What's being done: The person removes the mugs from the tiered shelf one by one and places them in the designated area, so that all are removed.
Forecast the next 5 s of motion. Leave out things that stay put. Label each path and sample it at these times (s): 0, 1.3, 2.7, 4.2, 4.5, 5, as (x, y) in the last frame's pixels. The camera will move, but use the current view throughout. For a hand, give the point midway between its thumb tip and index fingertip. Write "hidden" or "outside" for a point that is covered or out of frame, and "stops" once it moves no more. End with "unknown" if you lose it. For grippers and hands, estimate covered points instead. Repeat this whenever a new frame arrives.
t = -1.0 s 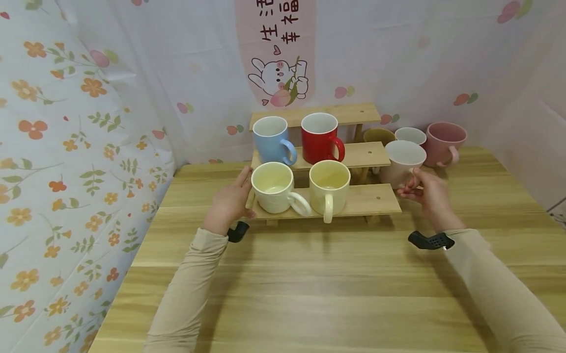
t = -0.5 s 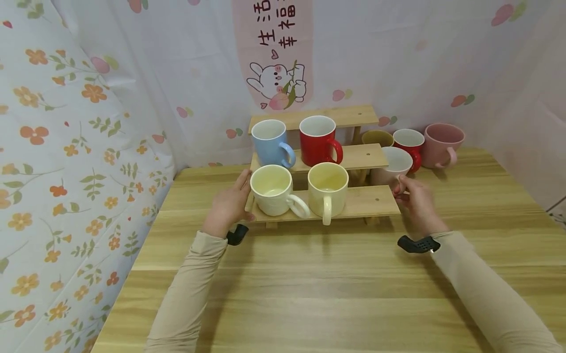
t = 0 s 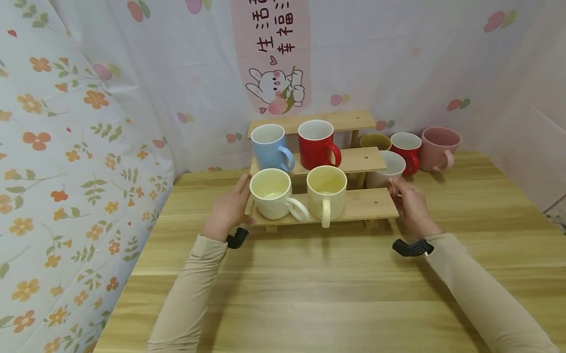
pale pink mug: (386, 169) (373, 170) stops
large red mug: (317, 144) (317, 144) (316, 142) (358, 140) (383, 140) (416, 144)
right hand: (396, 185) (394, 166) (335, 148) (381, 145) (407, 145) (442, 150)

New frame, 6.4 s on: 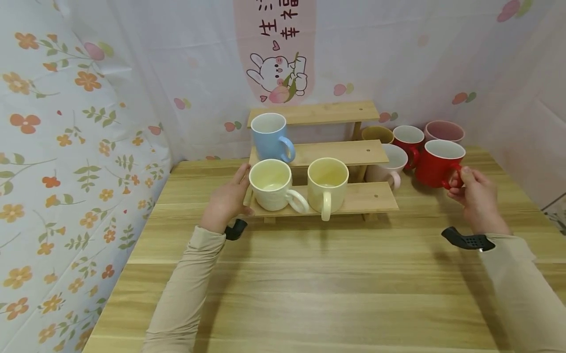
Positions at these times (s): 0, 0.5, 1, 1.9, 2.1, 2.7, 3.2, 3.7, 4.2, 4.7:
large red mug: (440, 164) (430, 166) (426, 161) (413, 168) stops
right hand: (464, 170) (450, 174) (439, 175) (445, 173) (453, 169) (412, 148) (367, 141) (328, 129) (299, 133) (286, 143)

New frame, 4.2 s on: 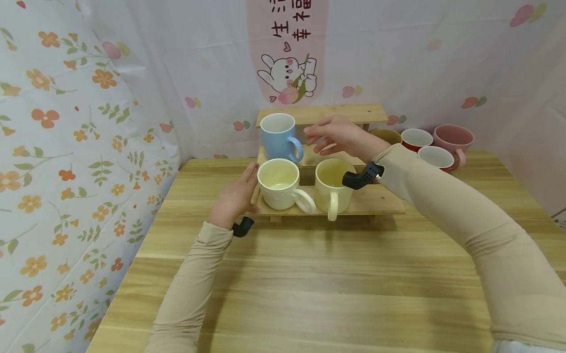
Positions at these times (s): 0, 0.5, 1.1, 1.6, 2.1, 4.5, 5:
light blue mug: (279, 136) (280, 136) (282, 136) (309, 127) (347, 122) (474, 177) (471, 175)
right hand: (308, 133) (295, 143) (302, 143) (329, 134) (370, 131) (483, 193) (477, 188)

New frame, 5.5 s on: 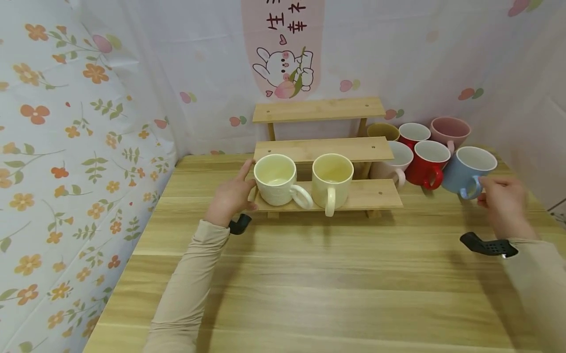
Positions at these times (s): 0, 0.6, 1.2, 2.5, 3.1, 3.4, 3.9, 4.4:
pale yellow mug: (332, 180) (332, 180) (332, 180) (334, 180) (343, 182) (360, 180) (396, 174) (433, 173)
right hand: (483, 179) (423, 176) (377, 182) (335, 205) (356, 203) (375, 203) (415, 199) (453, 197)

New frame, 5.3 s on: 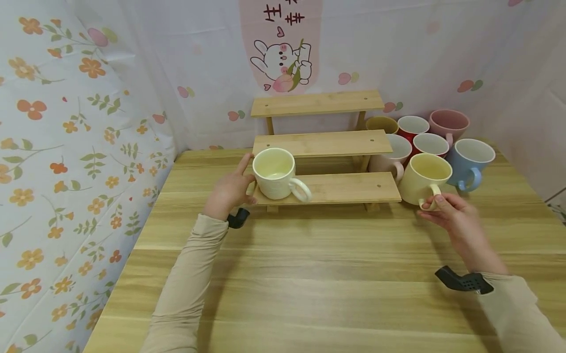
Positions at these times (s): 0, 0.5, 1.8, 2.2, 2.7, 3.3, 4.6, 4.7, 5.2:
right hand: (436, 199) (426, 199) (430, 196) (440, 193) (408, 195) (385, 190) (320, 182) (317, 181) (305, 185)

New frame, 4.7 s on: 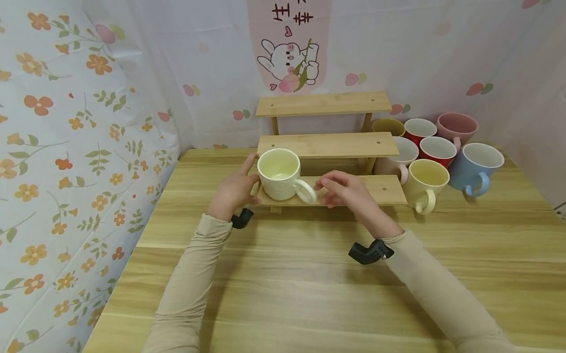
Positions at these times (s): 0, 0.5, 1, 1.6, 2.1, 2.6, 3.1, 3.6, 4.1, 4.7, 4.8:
cream embossed mug: (279, 174) (279, 174) (280, 174) (283, 173) (288, 178) (300, 181) (325, 181) (349, 177) (384, 172) (429, 167) (443, 165)
right hand: (322, 183) (311, 187) (306, 193) (314, 191) (322, 195) (338, 199) (368, 199) (393, 199) (429, 199) (481, 200) (494, 201)

